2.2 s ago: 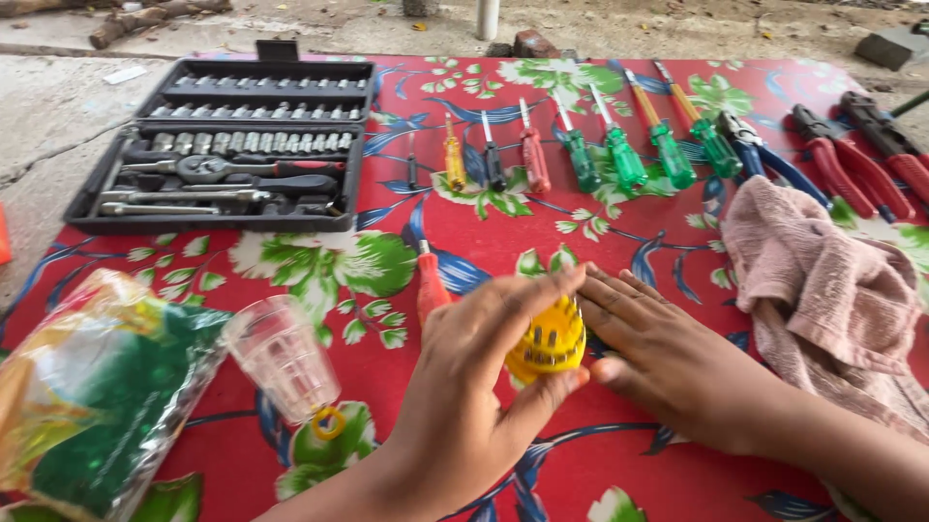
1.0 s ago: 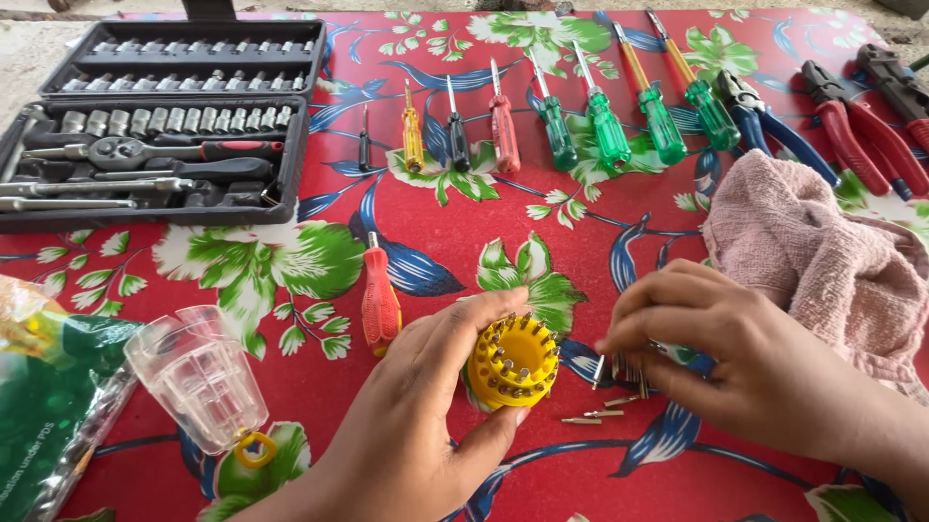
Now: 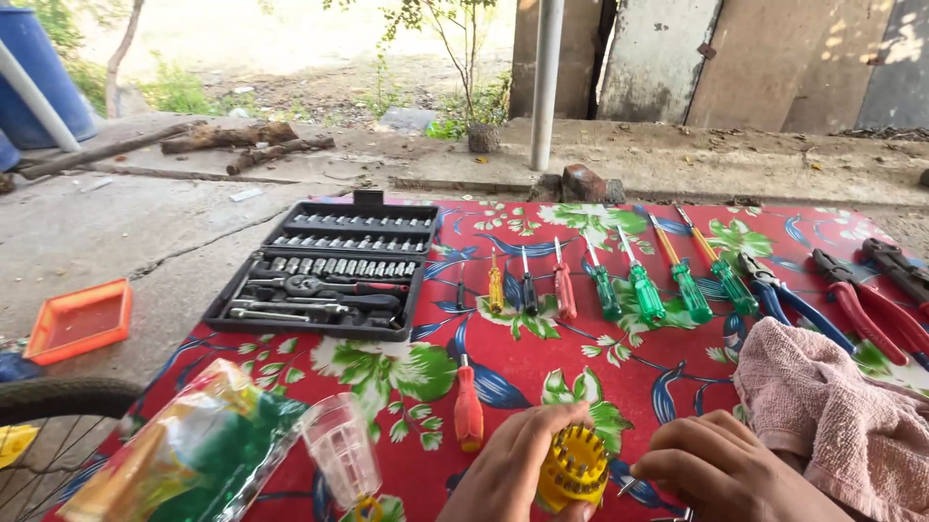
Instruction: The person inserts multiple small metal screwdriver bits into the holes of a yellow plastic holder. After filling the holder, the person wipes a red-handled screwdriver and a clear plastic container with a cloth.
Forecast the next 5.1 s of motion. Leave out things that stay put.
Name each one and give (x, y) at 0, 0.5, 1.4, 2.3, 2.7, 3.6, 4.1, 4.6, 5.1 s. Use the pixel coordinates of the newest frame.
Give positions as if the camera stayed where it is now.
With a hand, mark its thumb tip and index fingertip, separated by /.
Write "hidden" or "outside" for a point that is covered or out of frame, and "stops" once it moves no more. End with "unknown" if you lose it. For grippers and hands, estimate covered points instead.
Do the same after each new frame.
yellow plastic bit holder: (572, 467) (579, 485) (584, 492) (583, 493) (584, 491) (591, 490) (597, 499) stops
left hand: (589, 500)/(571, 409) (592, 496)/(576, 425) outside/(584, 427) (610, 509)/(600, 432) (606, 503)/(600, 429) outside/(608, 438) outside/(612, 444) outside/(628, 458) outside/(626, 450)
right hand: (670, 507)/(649, 468) (663, 498)/(646, 471) (668, 499)/(654, 482) (657, 489)/(658, 472) (661, 495)/(663, 477) outside/(665, 501) (647, 520)/(650, 504) (691, 479)/(689, 460) (664, 520)/(653, 494)

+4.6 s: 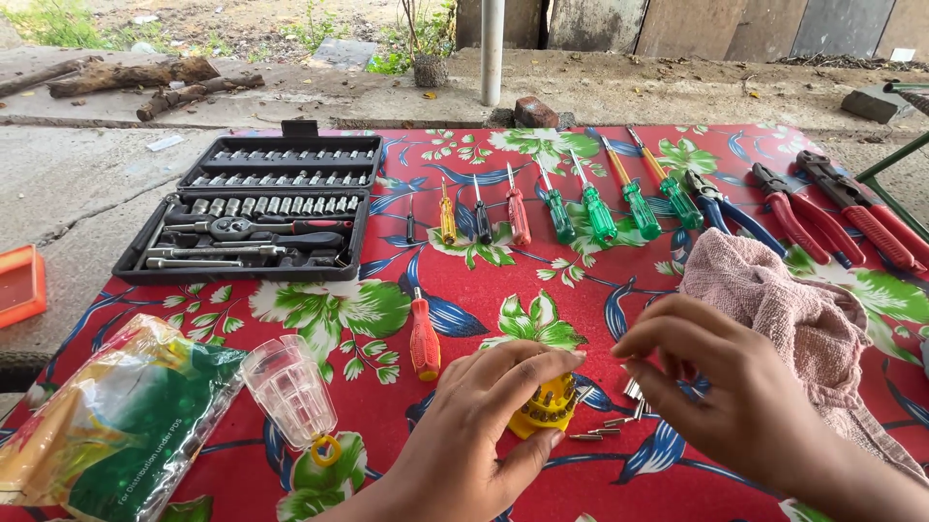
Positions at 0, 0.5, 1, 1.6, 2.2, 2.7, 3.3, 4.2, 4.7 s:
yellow plastic bit holder: (544, 402) (547, 397) (527, 365) (527, 354) (522, 358) (529, 362) (542, 381) (543, 390) (546, 390)
small metal screwdriver bit: (582, 397) (582, 397) (582, 397) (582, 397) (582, 397) (593, 409) (582, 404) (563, 396) hidden
left hand: (556, 442)/(572, 355) (557, 435)/(570, 349) (538, 396)/(530, 317) (531, 394)/(562, 329) (529, 407)/(561, 324) (536, 401)/(531, 305) (556, 421)/(544, 331) (559, 427)/(551, 336) (580, 454)/(556, 335)
right hand: (634, 372)/(632, 355) (610, 411)/(601, 391) (637, 369)/(628, 356) (634, 394)/(613, 376) (633, 395)/(601, 380) (618, 408)/(590, 392) (622, 396)/(615, 382) (583, 401)/(574, 378) (624, 375)/(607, 353)

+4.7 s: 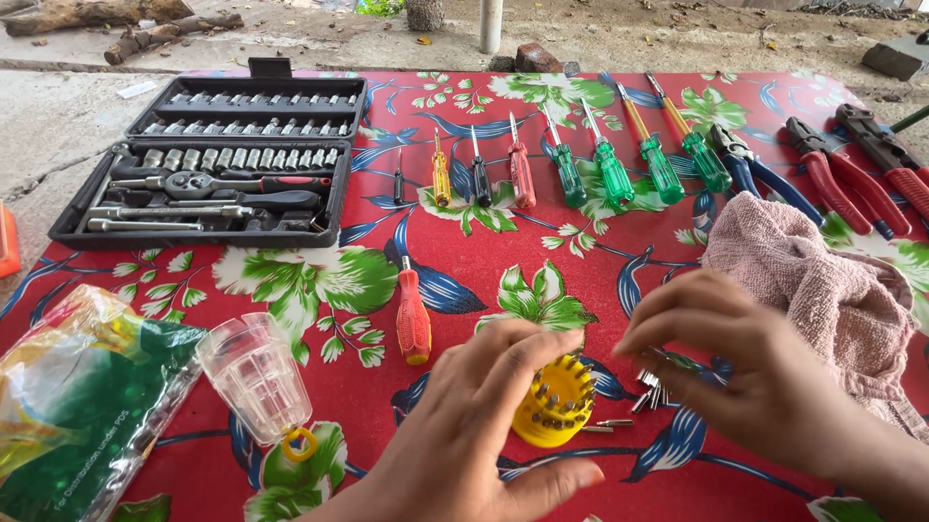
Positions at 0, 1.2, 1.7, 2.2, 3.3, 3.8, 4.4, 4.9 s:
yellow plastic bit holder: (553, 402) (523, 397) (509, 369) (511, 369) (538, 387) (541, 400) (552, 399) (551, 396)
left hand: (591, 479)/(568, 335) (561, 438)/(535, 318) (524, 409)/(514, 306) (542, 413)/(529, 312) (525, 433)/(557, 331) (518, 435)/(570, 326) (570, 452)/(563, 326) (567, 454)/(566, 337)
right hand: (642, 376)/(623, 350) (690, 365)/(654, 319) (743, 451)/(732, 460) (672, 394)/(646, 386) (666, 373)/(651, 361) (597, 388)/(608, 353) (613, 385)/(616, 361) (610, 410)/(611, 388)

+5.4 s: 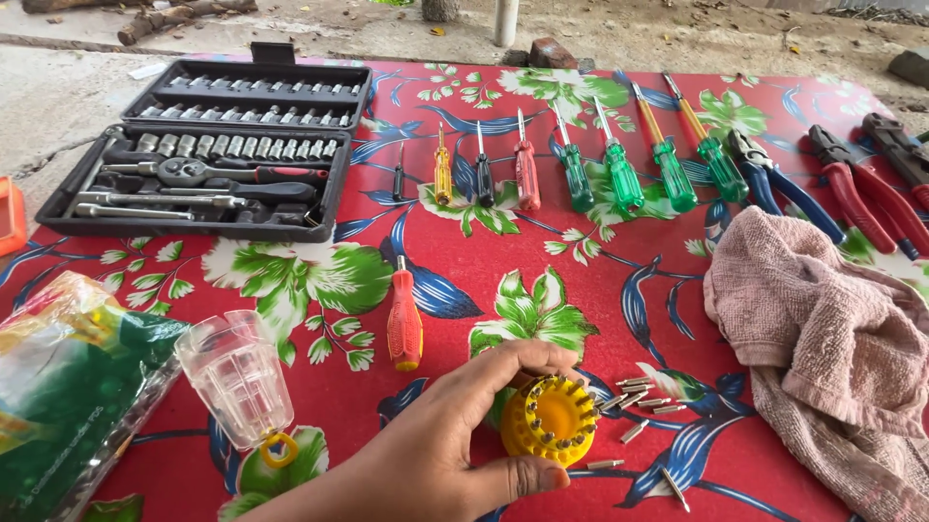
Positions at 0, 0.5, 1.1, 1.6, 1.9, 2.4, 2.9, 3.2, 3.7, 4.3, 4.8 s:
small metal screwdriver bit: hidden hidden hidden (613, 412) (614, 410) (619, 412) (605, 429) (592, 429) hidden hidden hidden
small metal screwdriver bit: hidden hidden hidden hidden hidden hidden hidden hidden (648, 416) (651, 391) (626, 420)
left hand: (554, 480)/(556, 362) (555, 477)/(561, 373) (556, 488)/(560, 379) (565, 491)/(569, 382) (546, 494)/(567, 375) (565, 490)/(566, 380) (566, 494)/(565, 382) (560, 492)/(562, 379) (551, 472)/(552, 362) (555, 465)/(548, 354) (574, 489)/(567, 369)
right hand: (602, 347)/(594, 328) (576, 320)/(564, 303) (689, 440)/(657, 418) (659, 421)/(642, 409) (662, 412)/(640, 401) (672, 420)/(657, 397) (628, 457)/(639, 431) (636, 466)/(622, 445) (660, 406)/(636, 381) (675, 392)/(655, 378) (653, 436)/(659, 404)

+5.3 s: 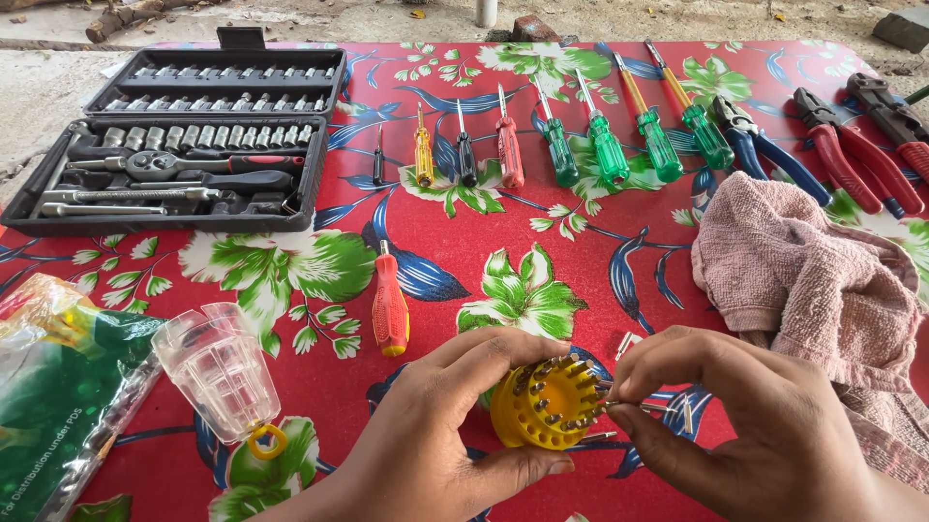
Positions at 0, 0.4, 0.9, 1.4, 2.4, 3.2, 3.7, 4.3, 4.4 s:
yellow plastic bit holder: (547, 403) (545, 402) (538, 399) (541, 395) (539, 393) (535, 387) (504, 388) stops
small metal screwdriver bit: (598, 436) (598, 436) (597, 460) (598, 416) (585, 391) hidden hidden hidden hidden
left hand: (564, 471)/(560, 354) (566, 468)/(562, 352) (556, 458)/(554, 345) (556, 457)/(555, 344) (552, 453)/(561, 339) (547, 443)/(542, 326) (547, 452)/(527, 321) (538, 434)/(519, 309) (539, 437)/(523, 309)
right hand: (622, 419)/(638, 386) (615, 432)/(618, 400) (646, 465)/(592, 447) (626, 435)/(644, 403) (651, 410)/(619, 389) (664, 389)/(637, 374) (697, 376)/(689, 365) (665, 434)/(660, 417) (669, 410)/(650, 384)

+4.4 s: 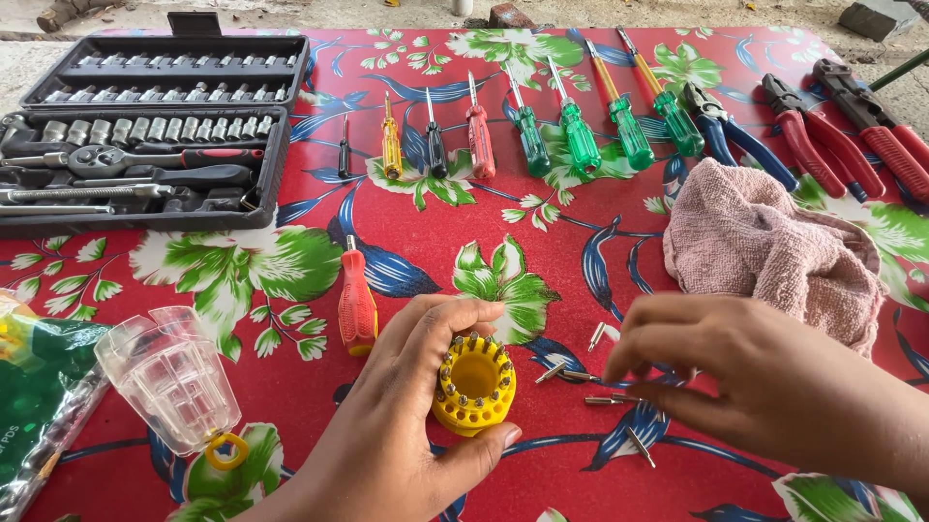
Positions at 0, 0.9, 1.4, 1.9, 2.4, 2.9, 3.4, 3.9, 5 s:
yellow plastic bit holder: (473, 386) (472, 386) (470, 386) (477, 392) (496, 406) (504, 411) (506, 413) (504, 416) (512, 412)
small metal screwdriver bit: (599, 400) (620, 377) (576, 387) (577, 373) (578, 357) (545, 438) (541, 426) hidden hidden
small metal screwdriver bit: (550, 373) (550, 373) (550, 373) (550, 373) (550, 373) (550, 373) (550, 373) (595, 393) (559, 425)
left hand: (510, 434)/(490, 305) (504, 430)/(485, 308) (503, 429)/(484, 311) (507, 440)/(495, 321) (518, 464)/(510, 340) (521, 471)/(522, 350) (527, 472)/(525, 350) (522, 475)/(524, 355) (543, 477)/(520, 349)
right hand: (641, 402)/(623, 376) (651, 362)/(637, 348) (626, 392)/(595, 367) (587, 410)/(558, 386) (608, 391)/(594, 401) (565, 459)/(569, 433) (596, 450)/(596, 428) (629, 394)/(593, 383) (604, 447)/(592, 425)

